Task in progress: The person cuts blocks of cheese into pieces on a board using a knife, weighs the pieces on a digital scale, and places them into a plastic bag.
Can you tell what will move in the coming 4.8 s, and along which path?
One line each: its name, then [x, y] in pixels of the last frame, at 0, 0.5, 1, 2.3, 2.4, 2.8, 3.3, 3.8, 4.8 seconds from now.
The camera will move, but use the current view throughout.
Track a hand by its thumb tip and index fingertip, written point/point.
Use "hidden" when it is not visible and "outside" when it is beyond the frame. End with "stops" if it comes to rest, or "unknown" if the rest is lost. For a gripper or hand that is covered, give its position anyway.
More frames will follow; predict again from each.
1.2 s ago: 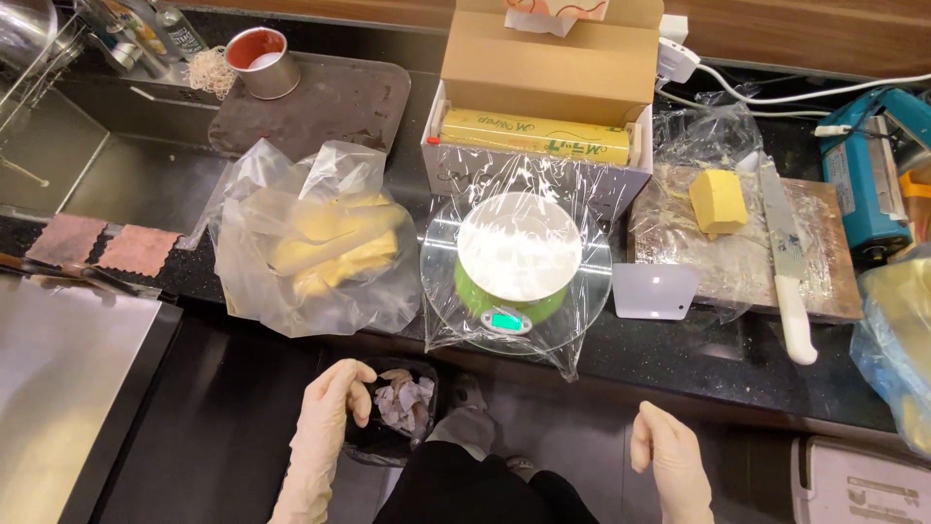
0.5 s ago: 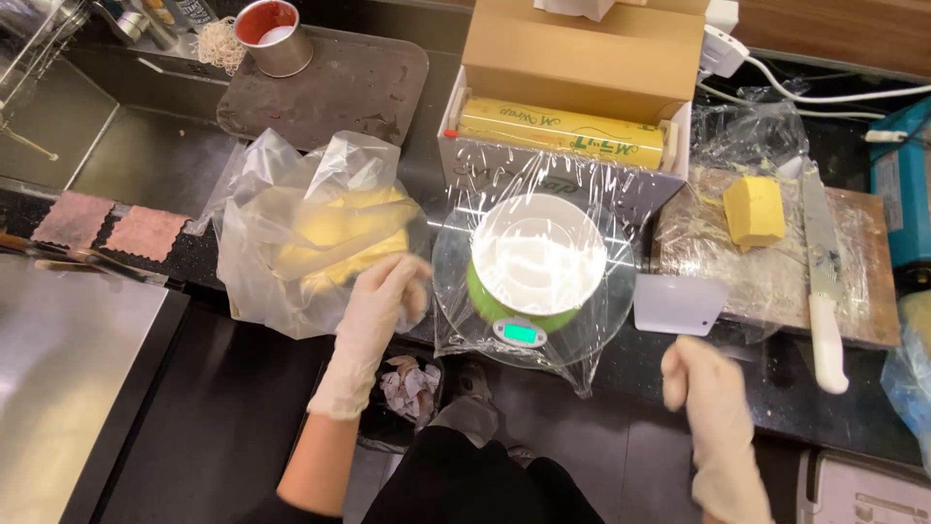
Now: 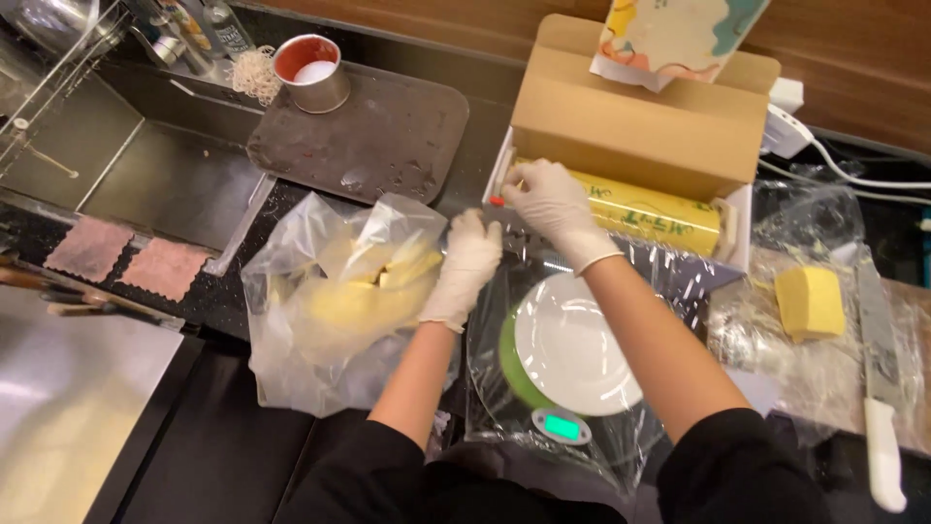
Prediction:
small red slide cutter: [498, 201] hidden hidden [506, 202] [503, 201] [512, 202] [523, 204] [524, 207] hidden
left hand: [494, 223]/[481, 217] [503, 210]/[504, 219] [504, 210]/[503, 223] [522, 218]/[523, 221] [523, 214]/[524, 217] [509, 222]/[515, 222] [513, 221]/[518, 228] [534, 219]/[536, 221] [519, 216]/[514, 237]
right hand: [501, 187]/[505, 191] [489, 191]/[503, 199] [502, 193]/[511, 190] [508, 207]/[510, 203] [504, 206]/[513, 206] [505, 202]/[519, 204] [517, 211]/[526, 206] [524, 223]/[526, 213] [560, 211]/[557, 205]

